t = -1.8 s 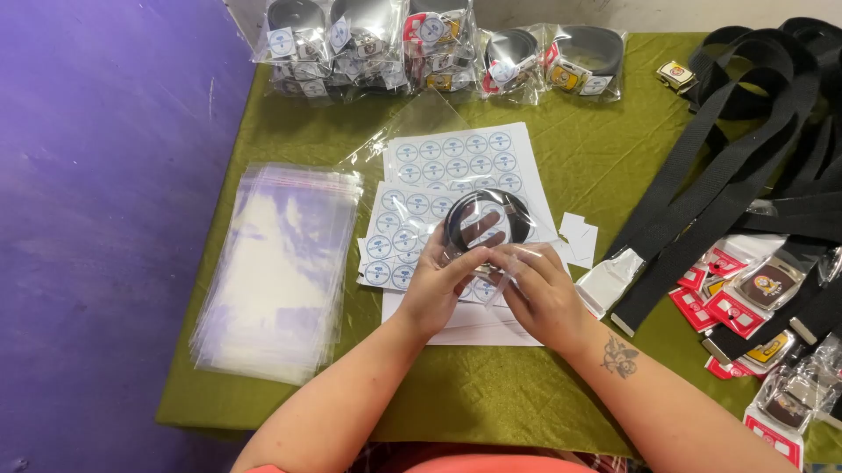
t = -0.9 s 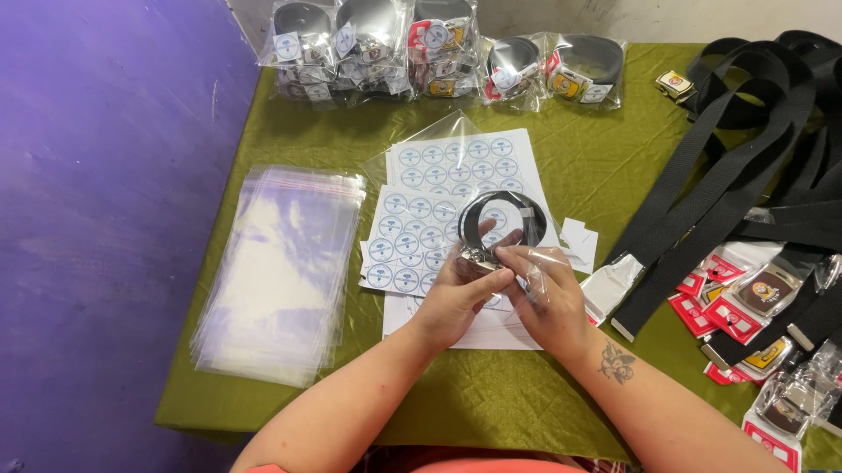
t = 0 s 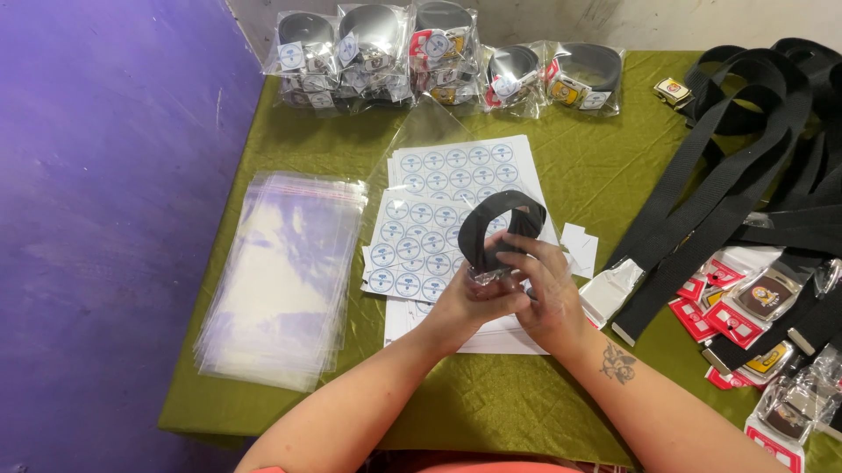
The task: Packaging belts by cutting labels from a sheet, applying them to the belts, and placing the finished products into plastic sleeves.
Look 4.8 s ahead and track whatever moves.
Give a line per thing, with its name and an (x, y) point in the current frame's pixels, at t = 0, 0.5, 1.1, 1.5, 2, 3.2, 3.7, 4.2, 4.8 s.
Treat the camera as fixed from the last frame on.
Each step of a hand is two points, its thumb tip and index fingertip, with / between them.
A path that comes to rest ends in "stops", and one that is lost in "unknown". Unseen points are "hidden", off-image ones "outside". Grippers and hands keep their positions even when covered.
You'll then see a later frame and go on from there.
coiled black belt with metal buckle: (500, 233) (486, 232) (506, 220) (496, 226) (505, 225) (488, 225) (496, 229) (434, 202) (440, 203)
clear plastic sleeve: (463, 194) (472, 204) (522, 257) (519, 259) (534, 273) (528, 279) (533, 283) (484, 236) (501, 228)
left hand: (526, 306)/(509, 236) (472, 247)/(466, 213) (517, 290)/(505, 244) (483, 255)/(477, 220) (512, 285)/(497, 239) (475, 258)/(478, 238) (486, 255)/(491, 250) (430, 226)/(433, 210) (438, 227)/(437, 207)
right hand: (505, 275)/(498, 255) (493, 279)/(488, 255) (506, 265)/(507, 237) (491, 280)/(495, 246) (501, 273)/(505, 251) (490, 279)/(490, 241) (495, 272)/(495, 244) (519, 257)/(506, 236) (492, 258)/(472, 253)

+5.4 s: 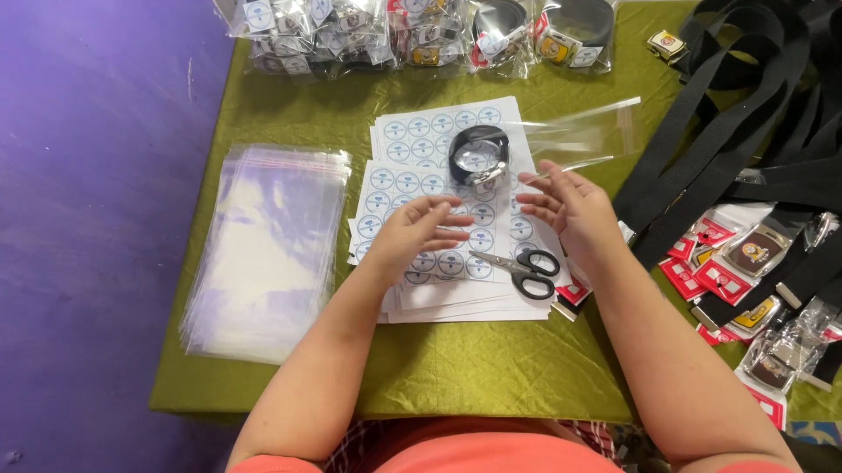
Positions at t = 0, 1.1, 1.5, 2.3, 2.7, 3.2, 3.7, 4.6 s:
black-handled scissors: (521, 269) (520, 271) (539, 226) (585, 178) (585, 188) (542, 207) (469, 246) (470, 241)
strip of round blue labels: hidden (394, 222) (422, 187) (488, 214) (484, 199) (437, 220) (402, 210) (435, 223)
left hand: (448, 204)/(462, 205) (406, 231)/(399, 208) (416, 198)/(420, 189) (464, 228)/(479, 213) (466, 268)/(508, 209) (469, 214)/(468, 211) (434, 198)/(436, 185) (468, 222)/(445, 209)
right hand: (553, 168)/(539, 164) (537, 282)/(536, 267) (526, 244)/(522, 229) (547, 196)/(557, 188) (548, 196)/(557, 192) (508, 221)/(520, 214) (467, 277)/(455, 265) (468, 271)/(456, 258)

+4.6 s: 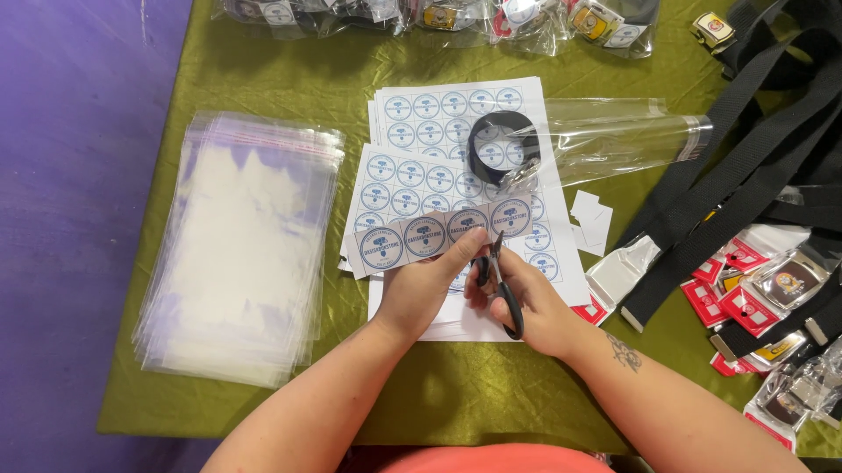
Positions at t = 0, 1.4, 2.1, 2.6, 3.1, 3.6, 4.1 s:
right hand: (489, 306)/(468, 277) (480, 298)/(469, 281) (476, 294)/(475, 284) stops

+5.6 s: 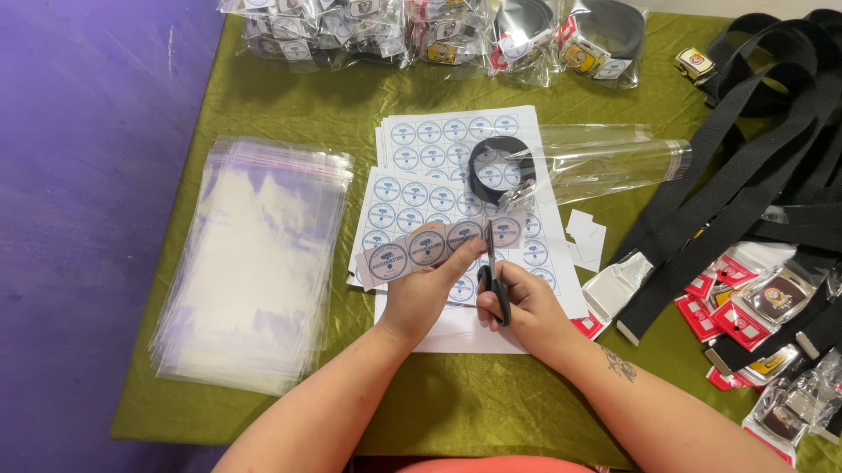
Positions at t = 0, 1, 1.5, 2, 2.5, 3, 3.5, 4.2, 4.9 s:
clear plastic sleeve: (575, 164) (575, 164) (575, 164) (575, 164) (549, 197) (561, 194) (560, 196) (560, 202) (545, 217)
black-handled scissors: (492, 272) (490, 282) (496, 290) stops
single square-cut blue logo label: (507, 233) (493, 234) (621, 184) (658, 154) (579, 210) (526, 187) (495, 198) (481, 200) (465, 202)
left hand: (475, 249)/(460, 230) (465, 248)/(454, 233) (486, 248)/(498, 268) (480, 238)/(490, 261) (473, 247)/(464, 203) (473, 242)/(457, 199) (472, 243)/(456, 199) (472, 243)/(455, 197) (519, 293)/(498, 225)
right hand: (476, 295)/(479, 297) (508, 297)/(512, 286) (629, 197)/(635, 197) (672, 160)/(671, 172) (591, 216)/(591, 224) (543, 197)/(538, 195) (514, 206)/(505, 194) (497, 213)/(494, 203) (498, 211)/(478, 208)

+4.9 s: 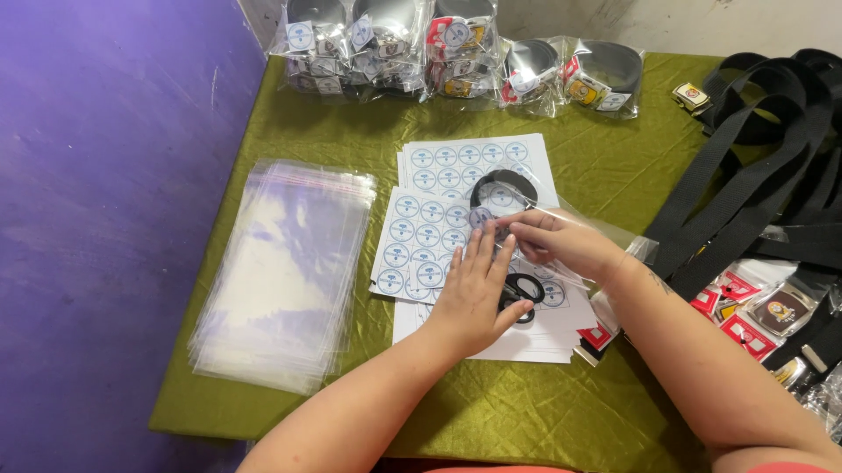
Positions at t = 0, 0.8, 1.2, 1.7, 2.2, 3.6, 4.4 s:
coiled black belt with metal buckle: (504, 201) (504, 201) (504, 201) (504, 201) (504, 201) (530, 260) (508, 258)
clear plastic sleeve: (555, 230) (549, 242) (550, 243) (552, 243) (571, 201) (555, 196) (529, 200)
single square-cut blue logo label: (482, 218) (472, 209) (466, 211) (482, 224) (499, 238) (559, 282) (550, 272)
left hand: (532, 301)/(512, 238) (528, 290)/(501, 225) (536, 306)/(510, 233) (493, 256)/(470, 205) (505, 267)/(491, 224) (454, 214)/(454, 196) (451, 213)/(450, 215)
right hand: (512, 226)/(493, 224) (508, 221)/(485, 208) (510, 221)/(477, 213) (527, 230)/(501, 213) (730, 186)/(721, 160) (594, 215)/(590, 215) (573, 227)/(572, 226)

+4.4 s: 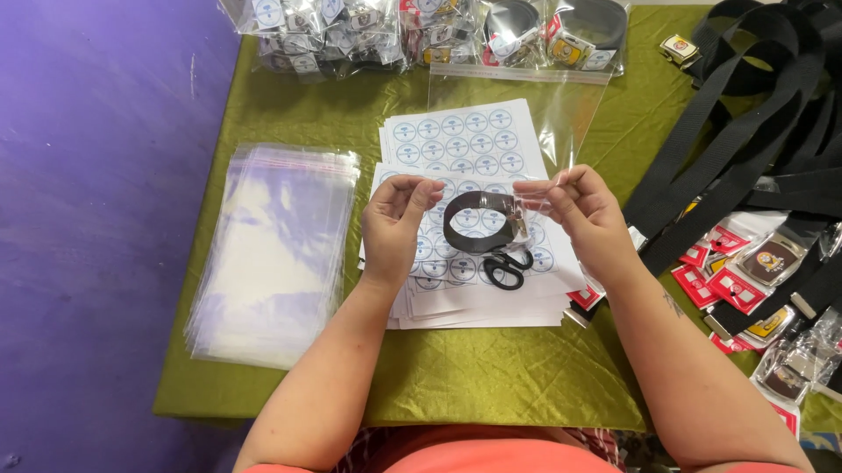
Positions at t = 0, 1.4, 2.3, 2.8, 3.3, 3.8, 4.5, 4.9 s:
coiled black belt with metal buckle: (482, 222) (484, 220) (500, 195) (481, 194) (477, 199) (488, 203) outside outside
clear plastic sleeve: (507, 164) (481, 199) (499, 203) (481, 202) (477, 207) (488, 211) outside outside
single square-cut blue logo label: (533, 236) hidden (534, 235) (501, 237) (479, 245) (484, 248) outside (501, 18)
left hand: (429, 184)/(430, 186) (426, 189)/(419, 202) (406, 177)/(440, 174) (454, 199)/(461, 190) (450, 193)/(445, 187) (458, 198)/(445, 180) (452, 198)/(452, 185) (450, 198)/(453, 187)
right hand: (554, 189)/(554, 188) (559, 201)/(548, 176) (544, 188)/(542, 197) (536, 190)/(530, 200) (518, 209)/(509, 203) (512, 214)/(504, 206) outside outside/(527, 5)

